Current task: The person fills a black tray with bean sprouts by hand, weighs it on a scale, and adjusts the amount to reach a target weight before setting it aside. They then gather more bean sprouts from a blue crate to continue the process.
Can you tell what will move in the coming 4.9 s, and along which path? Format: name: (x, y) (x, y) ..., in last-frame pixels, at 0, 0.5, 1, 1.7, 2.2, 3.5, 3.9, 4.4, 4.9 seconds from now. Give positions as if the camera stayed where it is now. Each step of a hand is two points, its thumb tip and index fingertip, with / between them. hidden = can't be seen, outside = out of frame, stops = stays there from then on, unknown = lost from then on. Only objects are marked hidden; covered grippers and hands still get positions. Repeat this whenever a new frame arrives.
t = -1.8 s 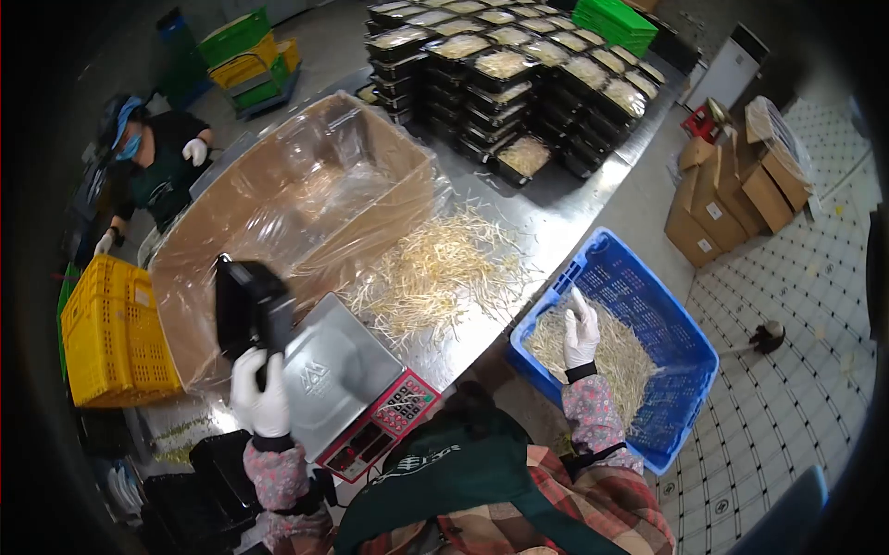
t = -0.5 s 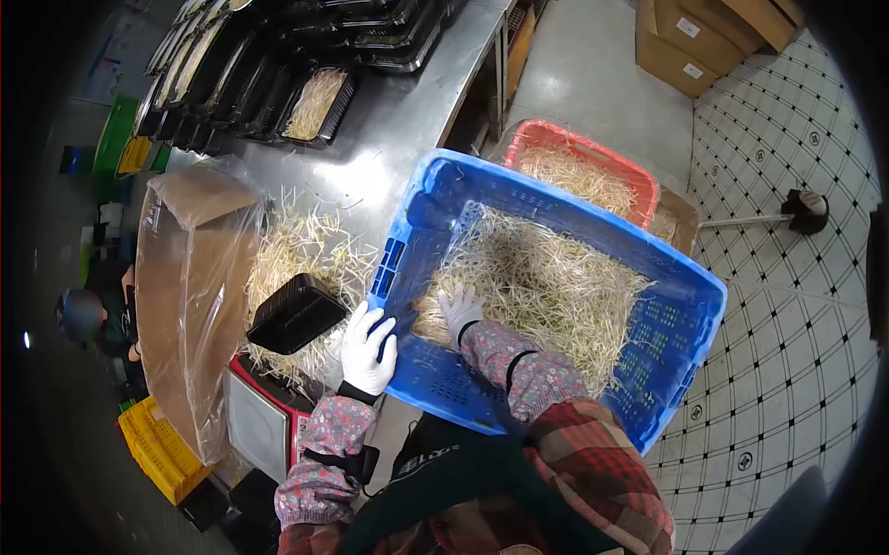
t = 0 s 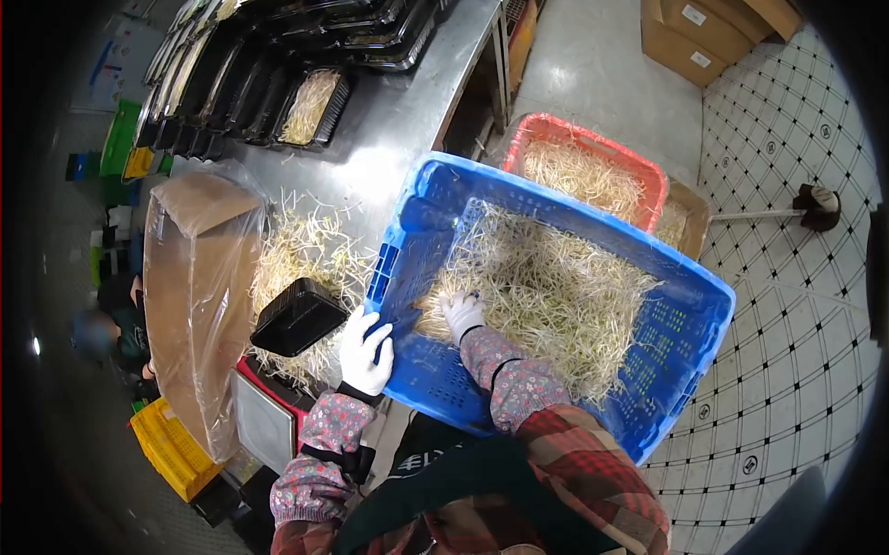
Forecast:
bunch of bean sprouts: hidden hidden hidden hidden hidden (579, 315) (569, 333) (557, 309) (550, 292)
left hand: (387, 342)/(390, 330) (381, 337)/(383, 325) (443, 345)/(452, 322) (556, 306)/(563, 268) (519, 364)/(546, 303) (553, 325)/(585, 270) (532, 318)/(541, 298) (518, 300)/(519, 267) (262, 301)/(252, 281)
right hand: (457, 323)/(446, 290) (486, 314)/(489, 263) (576, 348)/(595, 288) (601, 314)/(609, 297) (556, 382)/(584, 326) (589, 337)/(610, 291) (647, 298)/(649, 301) (586, 289)/(597, 260) (559, 308)/(577, 266)

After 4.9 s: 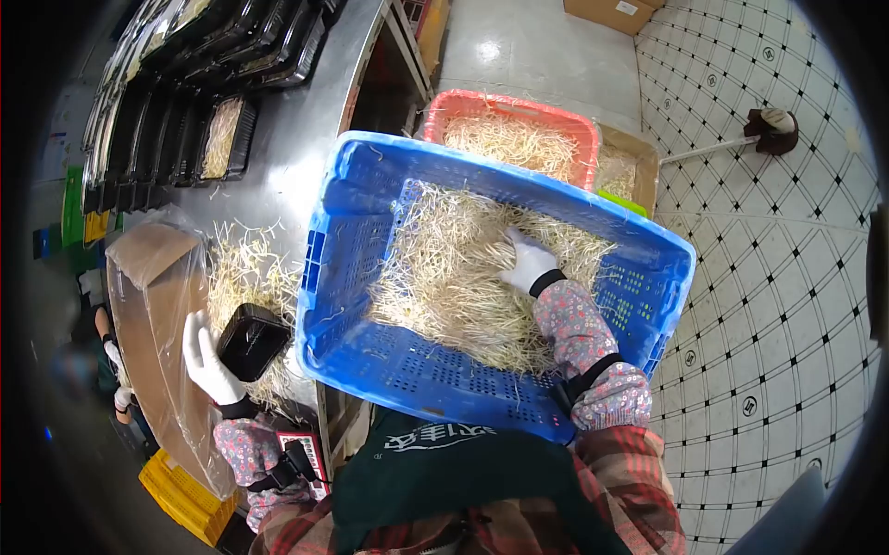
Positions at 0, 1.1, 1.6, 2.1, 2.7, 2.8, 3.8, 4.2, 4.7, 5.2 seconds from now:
black plastic tray: (253, 343) (253, 343) (226, 359) (164, 464) (233, 474) (231, 484) (229, 457) stops
bunch of bean sprouts: (486, 266) (480, 281) (464, 287) (231, 408) (233, 465) stops
left hand: (203, 332)/(193, 315) (210, 370)/(221, 359) (223, 372)/(223, 365) (176, 455)/(148, 461) (233, 476)/(217, 476) (229, 482)/(211, 482) (227, 468)/(214, 465) (226, 507)/(218, 498) (231, 466)/(214, 461) (229, 476)/(211, 471)
right hand: (498, 282)/(510, 234) (500, 300)/(508, 248) (468, 310)/(486, 256) (230, 420)/(225, 401) (233, 464)/(223, 465) (239, 468)/(227, 465) (202, 446)/(199, 438) (202, 369)/(202, 358) (226, 442)/(204, 430) (191, 428)/(188, 416)

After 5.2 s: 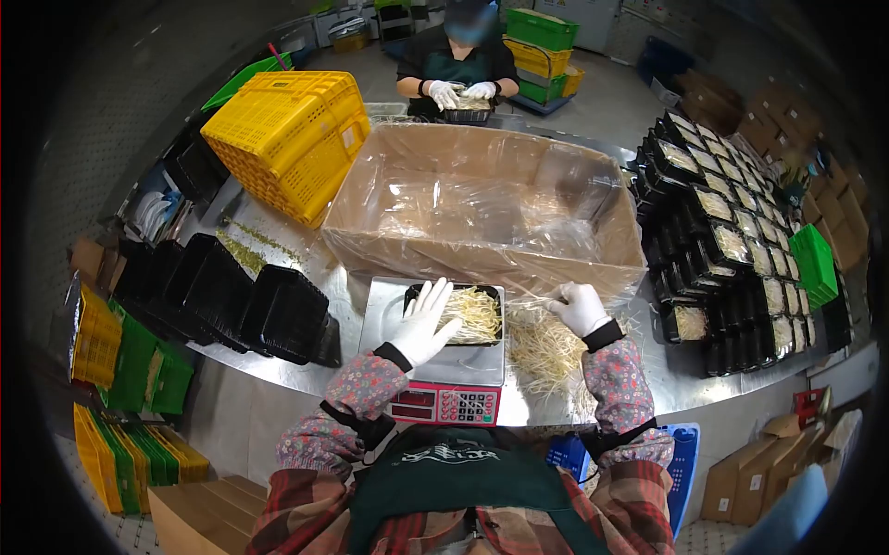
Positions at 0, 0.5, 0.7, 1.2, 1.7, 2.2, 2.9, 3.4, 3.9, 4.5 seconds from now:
clear plastic lid: hidden hidden hidden hidden hidden hidden hidden (541, 227) (546, 203) (460, 296)
left hand: (457, 326)/(448, 287) (456, 340)/(454, 281) (455, 339)/(454, 282) (408, 340)/(396, 275) (375, 346)/(349, 289) (442, 345)/(426, 281) (457, 321)/(443, 271) (272, 336)/(267, 319) (350, 274)/(352, 251) (428, 299)/(420, 261)
right hand: (545, 306)/(551, 301) (487, 337)/(494, 306) (497, 326)/(502, 322) (579, 331)/(584, 327) (494, 377)/(499, 366) (503, 316)/(521, 279) (521, 222)/(536, 193) (556, 241)/(558, 227) (578, 218)/(577, 199) (510, 298)/(519, 261)

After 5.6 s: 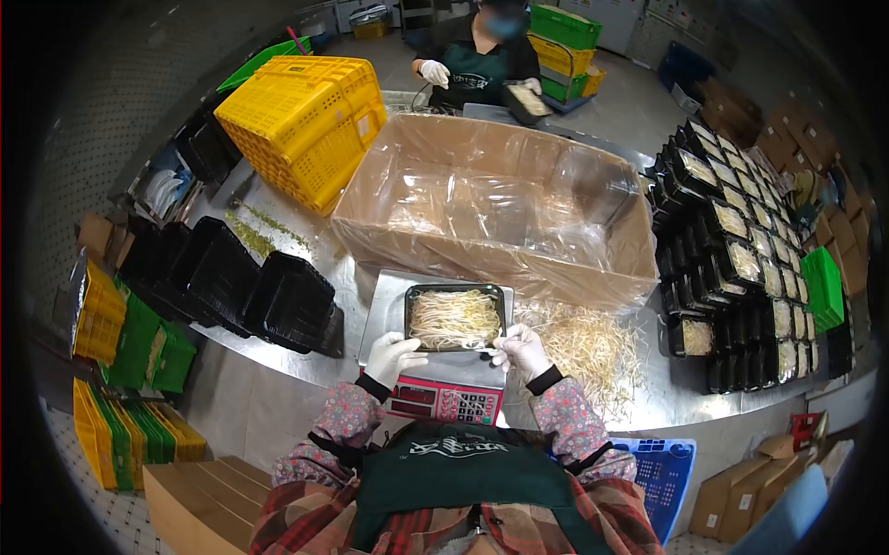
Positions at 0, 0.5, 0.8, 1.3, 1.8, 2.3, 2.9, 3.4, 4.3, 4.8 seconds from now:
black plastic tray: (454, 318) (449, 314) (451, 313) (551, 350) (707, 335) stops
black plastic tray: (292, 301) (292, 301) (292, 301) (292, 301) (292, 301) (292, 301) (288, 301) (594, 322) (603, 341) (603, 341)
clear plastic lid: (454, 321) (449, 312) (455, 311) (557, 349) (708, 334) stops
bunch of bean sprouts: (454, 318) (442, 316) (441, 317) (552, 350) (708, 334) stops
left hand: (416, 341)/(413, 338) (427, 331)/(450, 355) (434, 332)/(454, 351) (483, 341)/(472, 364) (466, 314)/(472, 326) (267, 322)/(255, 318) (277, 326)/(267, 332) (557, 357)/(568, 351) (564, 499)/(593, 497) (568, 498)/(572, 491)
right hand: (496, 340)/(504, 337) (439, 286)/(449, 267) (422, 289)/(439, 274) (579, 346)/(575, 343) (707, 348)/(705, 348) (675, 377)/(675, 371) (570, 378)/(570, 369) (554, 451)/(556, 441) (562, 526)/(578, 515) (585, 521)/(588, 515)

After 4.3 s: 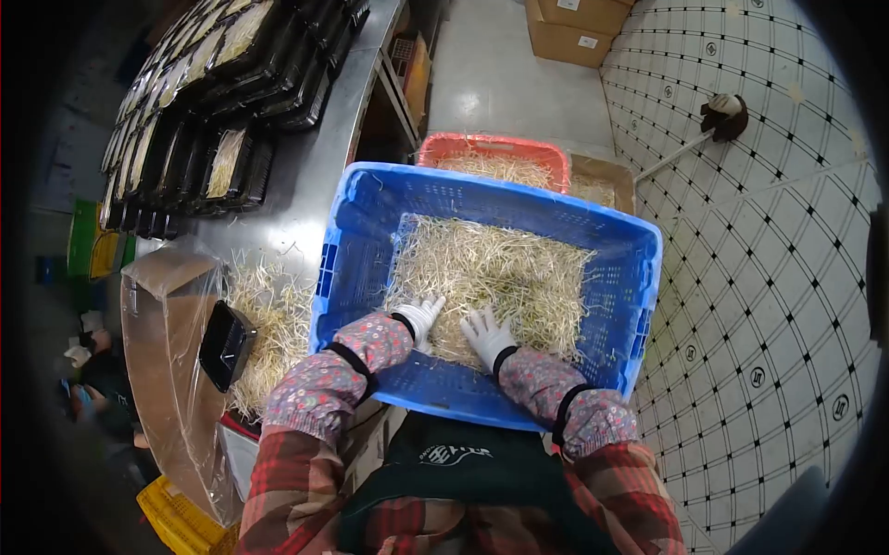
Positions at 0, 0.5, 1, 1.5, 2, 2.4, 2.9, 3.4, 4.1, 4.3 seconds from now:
bunch of bean sprouts: hidden hidden hidden hidden hidden hidden hidden hidden (503, 296) (525, 289)
left hand: (426, 353)/(442, 297) (452, 314)/(447, 305) (420, 314)/(426, 304) (418, 326)/(422, 309) (418, 335)/(420, 322) (401, 333)/(399, 326) (417, 352)/(412, 330) (420, 361)/(424, 346) (479, 315)/(487, 294) (500, 308)/(505, 282)
right hand: (478, 341)/(466, 317) (477, 309)/(473, 299) (456, 313)/(451, 307) (451, 305)/(449, 293) (463, 317)/(455, 303) (495, 295)/(497, 261) (441, 330)/(435, 316) (446, 331)/(436, 313) (526, 311)/(528, 290) (546, 315)/(549, 291)

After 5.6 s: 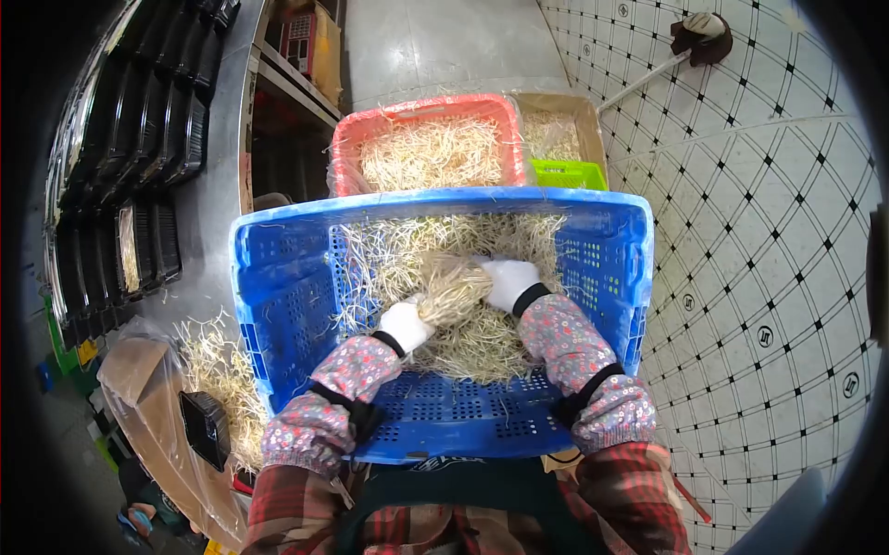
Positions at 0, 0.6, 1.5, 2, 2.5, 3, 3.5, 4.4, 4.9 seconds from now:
black plastic tray: (204, 427) (204, 427) (204, 427) (204, 427) (204, 427) (204, 427) (204, 427) (184, 534) (260, 540)
bunch of bean sprouts: (453, 291) (477, 303) (474, 302) (471, 287) (456, 313) (454, 281) (464, 307) (224, 505) outside
left hand: (436, 321)/(427, 306) (454, 291)/(444, 243) (450, 323)/(443, 298) (443, 338)/(450, 283) (431, 309)/(445, 308) (379, 339)/(391, 318) (206, 482)/(201, 488) (196, 533)/(174, 543) (269, 540)/(259, 538)
right hand: (477, 292)/(479, 257) (493, 267)/(499, 215) (519, 289)/(519, 275) (502, 288)/(499, 245) (461, 358)/(470, 282) (476, 309)/(484, 248) (479, 296)/(483, 253) (240, 488)/(207, 469) (261, 538)/(248, 539)

